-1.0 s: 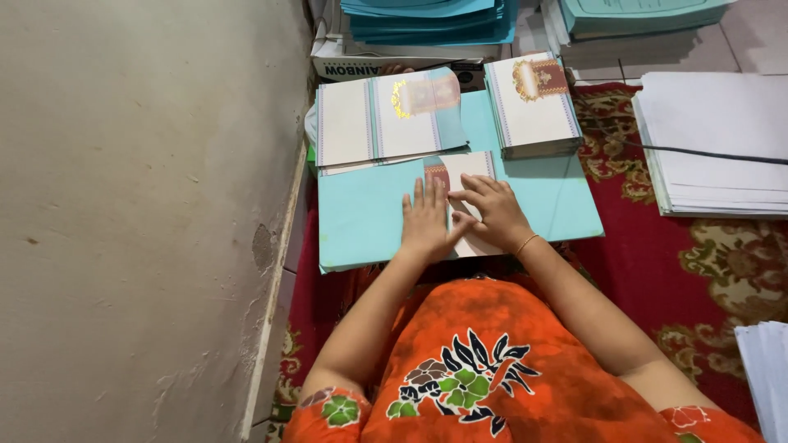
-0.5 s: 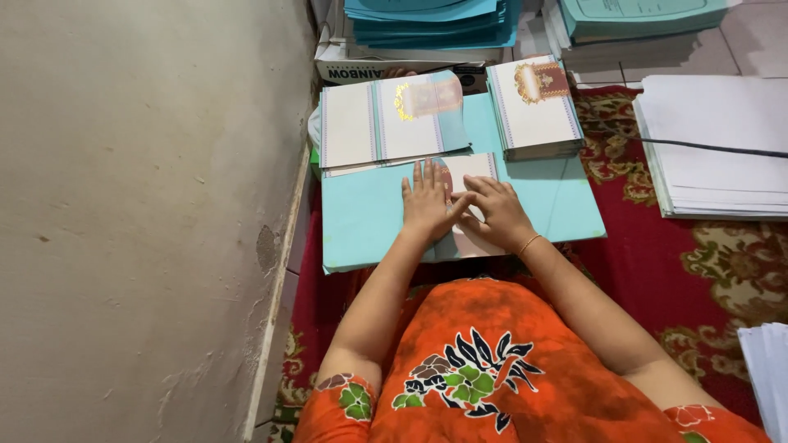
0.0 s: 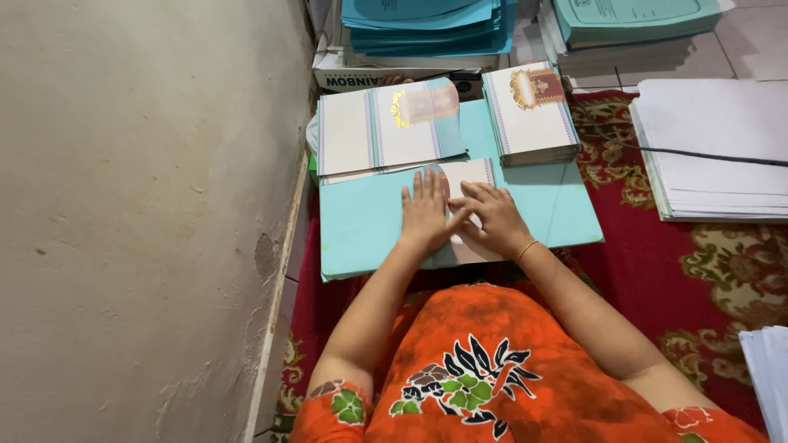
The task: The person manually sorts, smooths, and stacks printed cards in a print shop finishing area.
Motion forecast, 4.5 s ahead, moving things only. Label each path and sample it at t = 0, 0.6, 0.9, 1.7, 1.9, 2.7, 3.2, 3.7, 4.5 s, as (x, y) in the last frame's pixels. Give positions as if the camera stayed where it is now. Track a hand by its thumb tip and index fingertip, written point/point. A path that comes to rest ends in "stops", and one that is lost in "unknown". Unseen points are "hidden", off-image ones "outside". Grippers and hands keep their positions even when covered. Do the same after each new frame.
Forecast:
left hand: (476, 213)/(439, 176) (477, 225)/(442, 187) (460, 202)/(438, 178) stops
right hand: (457, 225)/(453, 205) (454, 223)/(452, 200) (465, 220)/(476, 188) (468, 226)/(481, 194) (466, 200)/(481, 173) (471, 230)/(483, 198) (468, 216)/(481, 186) (468, 204)/(481, 176) (474, 233)/(485, 202)

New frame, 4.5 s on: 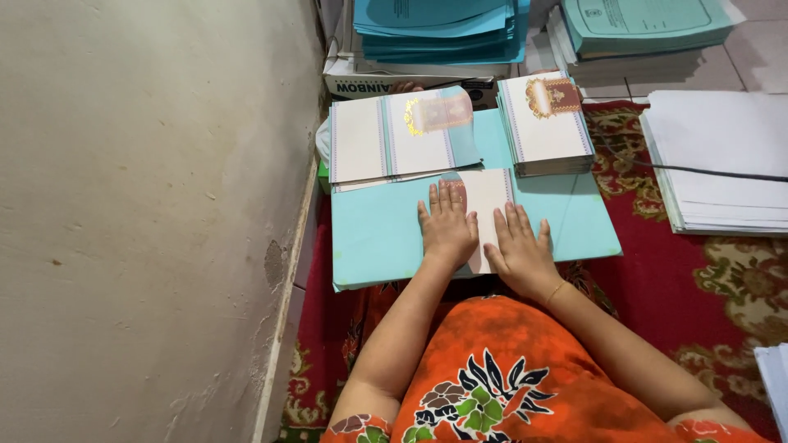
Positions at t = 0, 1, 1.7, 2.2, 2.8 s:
right hand: (485, 242)/(495, 210) (479, 213)/(492, 184) (479, 225)/(491, 194) (480, 212)/(493, 183) (479, 217)/(491, 186)

